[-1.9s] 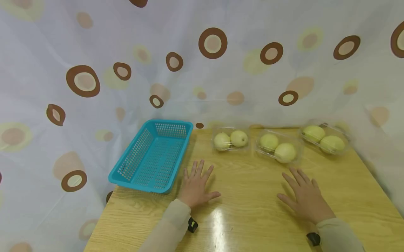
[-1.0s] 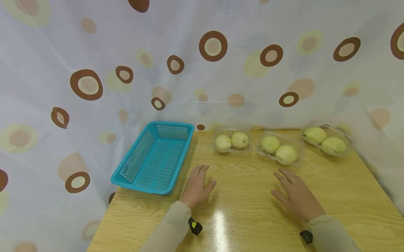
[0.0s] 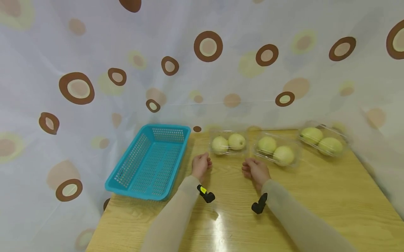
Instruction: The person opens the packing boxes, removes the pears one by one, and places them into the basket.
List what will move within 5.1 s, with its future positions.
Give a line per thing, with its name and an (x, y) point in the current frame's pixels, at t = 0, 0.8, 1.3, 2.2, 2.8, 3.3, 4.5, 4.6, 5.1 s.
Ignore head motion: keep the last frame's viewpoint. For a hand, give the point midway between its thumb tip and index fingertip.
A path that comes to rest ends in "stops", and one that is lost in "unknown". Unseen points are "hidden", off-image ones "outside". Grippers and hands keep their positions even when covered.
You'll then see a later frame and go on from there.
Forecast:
clear plastic clamshell box: (229, 143) (228, 143) (228, 144) (223, 152) (222, 153) (222, 154) (221, 174) stops
pale yellow pear: (220, 146) (220, 146) (219, 146) (214, 156) (216, 155) (215, 157) (214, 177) stops
pale yellow pear: (237, 142) (237, 142) (236, 142) (231, 150) (229, 151) (229, 153) (230, 175) stops
left hand: (212, 153) (217, 152) (214, 150) (212, 153) (224, 151) (225, 154) (224, 175) stops
right hand: (248, 158) (246, 152) (245, 154) (246, 153) (231, 152) (230, 156) (231, 177) stops

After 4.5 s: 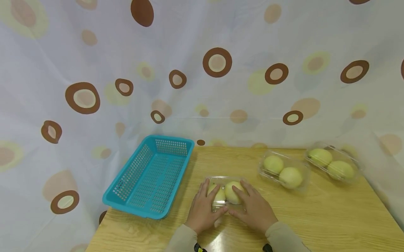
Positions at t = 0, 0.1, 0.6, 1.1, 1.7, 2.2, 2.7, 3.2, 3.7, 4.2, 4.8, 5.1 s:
left hand: (228, 192) (227, 193) (227, 193) (220, 192) (209, 202) (229, 212) (235, 208) stops
right hand: (235, 195) (234, 196) (234, 196) (233, 195) (249, 197) (248, 209) (248, 212) (247, 212) (246, 209) (249, 208) (247, 206) (247, 206)

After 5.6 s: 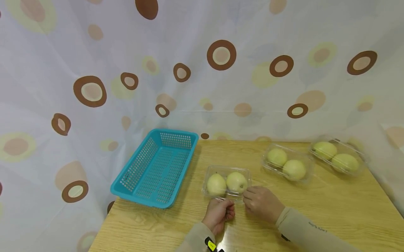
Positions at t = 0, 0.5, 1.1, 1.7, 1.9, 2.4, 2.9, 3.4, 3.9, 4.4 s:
left hand: (237, 201) (237, 201) (239, 201) (239, 201) (239, 202) (238, 200) (237, 200) (231, 195) stops
right hand: (249, 197) (250, 196) (251, 197) (250, 196) (251, 195) (251, 190) (251, 189) (252, 176) (254, 159) (252, 167)

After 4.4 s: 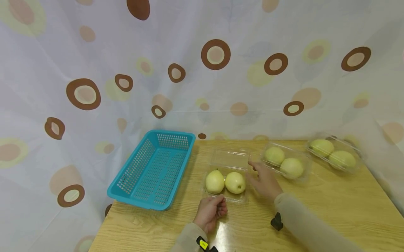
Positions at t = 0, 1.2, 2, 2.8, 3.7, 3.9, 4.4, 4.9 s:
left hand: (229, 195) (232, 195) (231, 196) (226, 181) stops
right hand: (250, 166) (245, 178) stops

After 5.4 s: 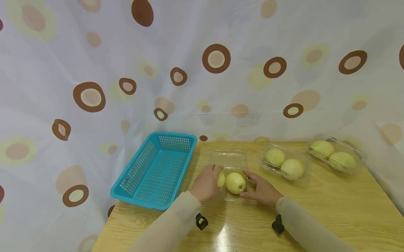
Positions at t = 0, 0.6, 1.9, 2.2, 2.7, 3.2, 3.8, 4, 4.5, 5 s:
pale yellow pear: (217, 178) (203, 164) (162, 151) (162, 158) (162, 165) (163, 164) (168, 158) (169, 162) stops
left hand: (227, 175) (213, 160) (167, 143) (167, 150) (167, 158) (167, 159) (166, 159) (166, 157) (170, 148) (191, 143)

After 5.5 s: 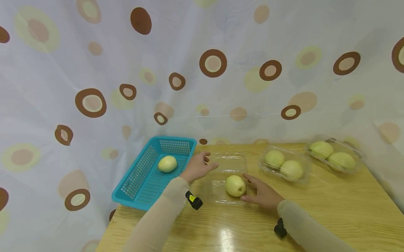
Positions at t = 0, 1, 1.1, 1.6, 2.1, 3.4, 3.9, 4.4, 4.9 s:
pale yellow pear: (235, 185) (236, 185) (236, 186) (236, 186) (236, 185) (232, 178) (227, 168) (218, 157) (205, 151)
left hand: (218, 157) (240, 176) (240, 175) (239, 176) (240, 177) (234, 169) (226, 158) (218, 150) (207, 144)

